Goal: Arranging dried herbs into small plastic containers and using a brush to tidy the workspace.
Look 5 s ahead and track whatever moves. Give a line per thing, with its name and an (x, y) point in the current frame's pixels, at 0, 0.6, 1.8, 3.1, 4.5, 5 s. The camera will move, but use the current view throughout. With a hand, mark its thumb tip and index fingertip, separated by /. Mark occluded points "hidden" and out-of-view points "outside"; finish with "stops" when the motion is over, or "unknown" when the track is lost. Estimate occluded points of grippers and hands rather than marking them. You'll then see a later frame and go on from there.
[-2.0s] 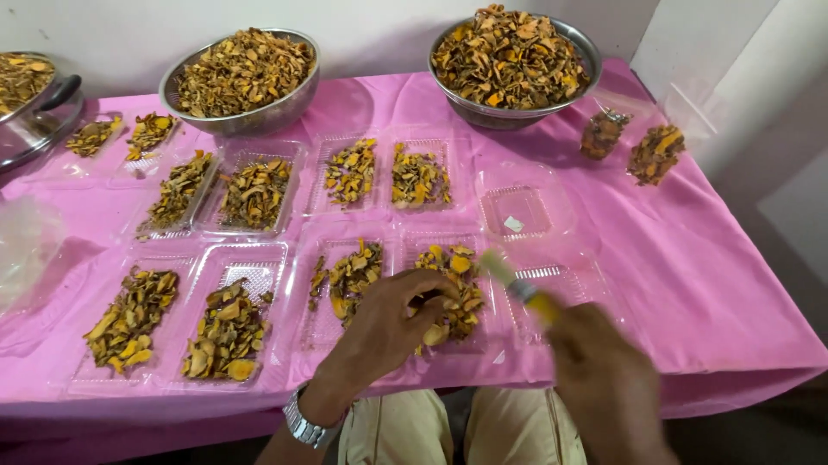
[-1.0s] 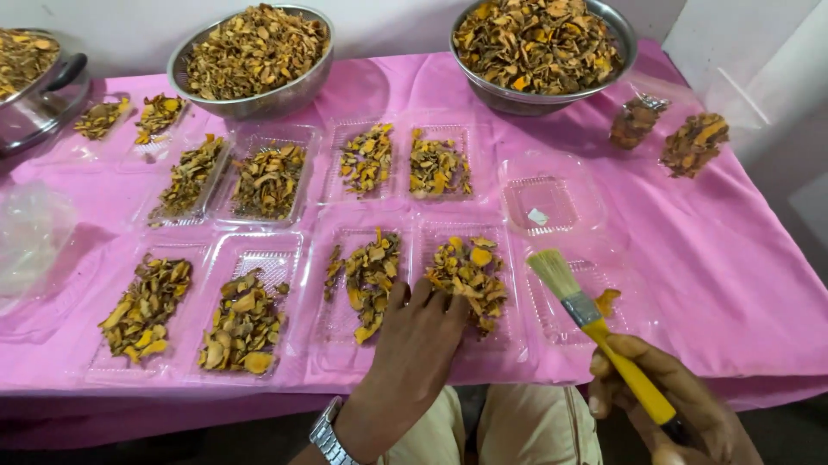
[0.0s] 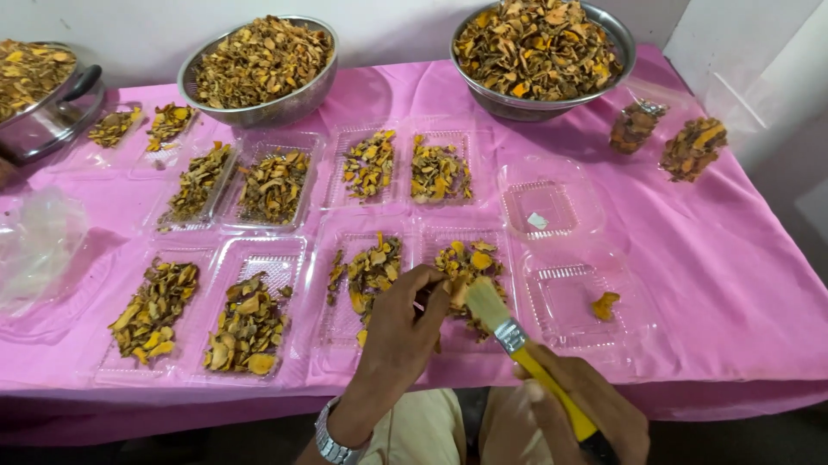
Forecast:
yellow-handled paintbrush: (528, 359) (676, 344) (523, 339) (686, 353) (580, 353) (704, 356)
yellow dried herb slice: (453, 289) (540, 274) (579, 316) stops
tan dried herb slice: hidden hidden (467, 272) (589, 304) stops
tan dried herb slice: hidden hidden hidden hidden (503, 289) (606, 312)
left hand: (448, 285)/(453, 300) (536, 278)/(549, 284) (464, 285)/(469, 274) (453, 263)/(491, 245) (500, 287)/(507, 286) (464, 256)/(488, 254)
right hand: (525, 357)/(507, 369) (690, 393)/(680, 337) (526, 370)/(531, 324) (703, 372)/(702, 330) (607, 372)/(597, 328) (725, 367)/(722, 337)

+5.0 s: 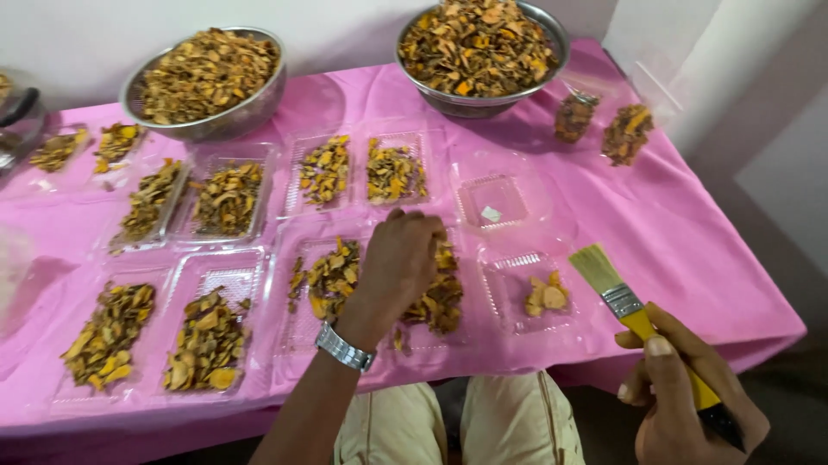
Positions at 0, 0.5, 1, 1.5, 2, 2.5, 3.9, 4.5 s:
yellow-handled paintbrush: (643, 329) (588, 323) (506, 330) (636, 322) (581, 323) (509, 350) (454, 317) (411, 287)
small dried herb slice: hidden hidden (441, 262) (534, 277) hidden hidden hidden hidden
left hand: (425, 254)/(448, 250) (423, 261)/(439, 256) (432, 273)/(449, 269) (524, 266)/(537, 270) (406, 317)/(440, 298) (436, 289)/(439, 272) (343, 445)/(348, 448) outside
right hand: (660, 338)/(658, 310) (598, 338)/(598, 304) (510, 353)/(505, 311) (640, 329)/(645, 301) (589, 341)/(594, 300) (517, 375)/(514, 333) (459, 341)/(445, 307) outside/(310, 425)

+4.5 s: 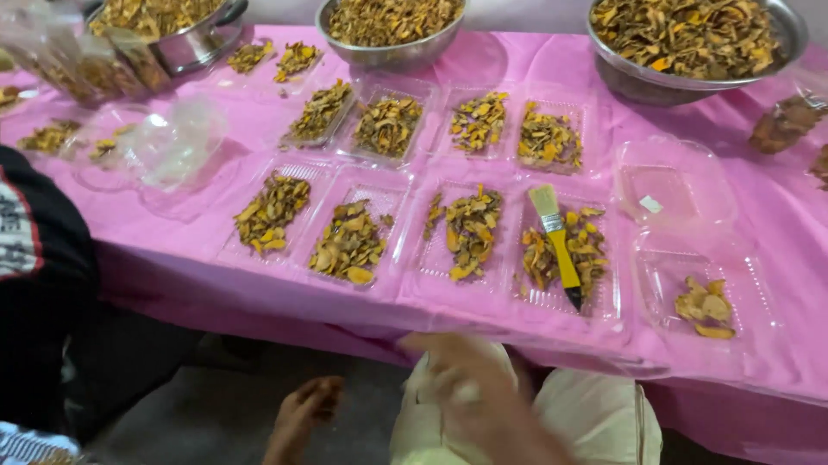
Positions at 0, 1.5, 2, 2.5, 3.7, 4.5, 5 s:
yellow-handled paintbrush: (559, 245) (559, 245) (559, 245) (559, 245) (553, 247) (733, 287) (698, 313)
open clear clamshell tray of dried herbs: hidden (155, 449) (208, 333) (306, 216) (303, 223) stops
right hand: (440, 396)/(415, 343) (256, 443)/(230, 426) (332, 265)/(317, 249) (398, 172)/(394, 157) (548, 276)/(560, 244) (766, 317)/(754, 323) (727, 355)/(707, 346)

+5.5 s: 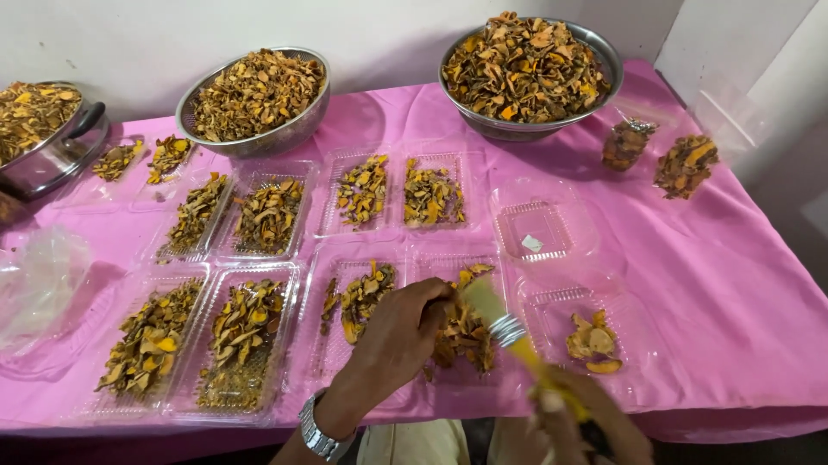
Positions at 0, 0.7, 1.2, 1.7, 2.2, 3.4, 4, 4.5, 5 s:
yellow-handled paintbrush: (525, 353) (529, 370) (720, 369) (613, 362) (541, 374) (740, 381) (648, 372) (605, 368) (703, 381)
left hand: (443, 307)/(456, 313) (453, 298)/(459, 301) (494, 291)/(504, 288) (414, 354)/(438, 326) (431, 323)/(442, 313) (525, 288)/(538, 277) (448, 343)/(475, 314) (473, 312)/(477, 297) (567, 316)/(578, 315)
right hand: (553, 397)/(545, 368) (561, 401)/(548, 378) (762, 410)/(741, 386) (652, 394)/(634, 372) (564, 407)/(556, 385) (811, 410)/(772, 407) (700, 389)/(689, 391) (640, 399)/(624, 377) (762, 413)/(731, 395)

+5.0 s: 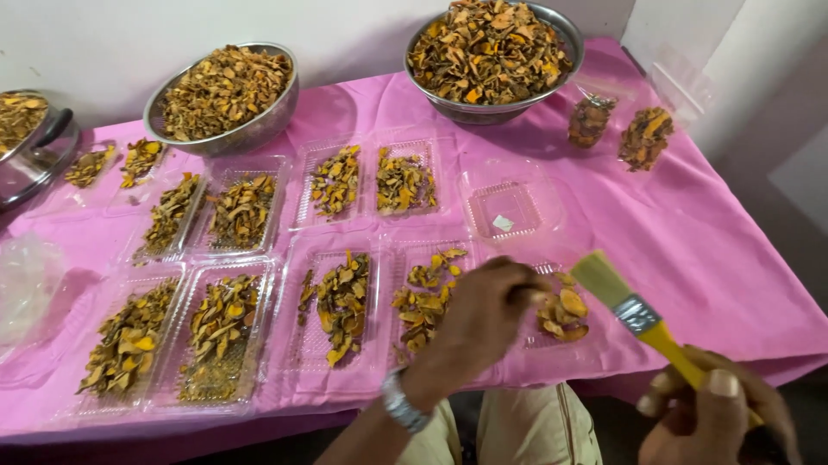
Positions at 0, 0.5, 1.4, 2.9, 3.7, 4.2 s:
yellow-handled paintbrush: (664, 342) (616, 335) (638, 333) (613, 337) (619, 365) (540, 361)
left hand: (536, 290)/(547, 289) (402, 316)/(430, 296) (501, 282)/(505, 286) (503, 285)/(508, 284) (410, 363)/(448, 320) (432, 323)/(436, 313)
right hand: (720, 369)/(694, 355) (666, 363)/(647, 346) (683, 358)/(664, 337) (660, 354)/(635, 341) (671, 380)/(643, 371) (581, 377)/(556, 361)

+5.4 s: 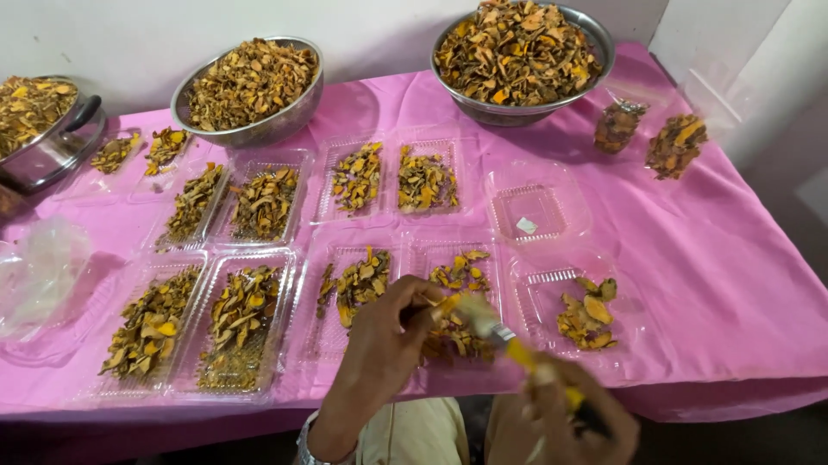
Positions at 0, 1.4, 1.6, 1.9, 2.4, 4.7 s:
yellow-handled paintbrush: (520, 353) (625, 372) (568, 373) (502, 376) (536, 371) (582, 342)
left hand: (436, 317)/(446, 300) (411, 356)/(439, 339) (431, 328)/(439, 320) (436, 314)/(445, 299) (452, 311)/(469, 295) (494, 279)/(501, 271)
right hand: (547, 376)/(529, 365) (675, 397)/(644, 377) (652, 434)/(577, 382) (519, 403)/(507, 390) (558, 405)/(548, 402) (609, 355)/(596, 353)

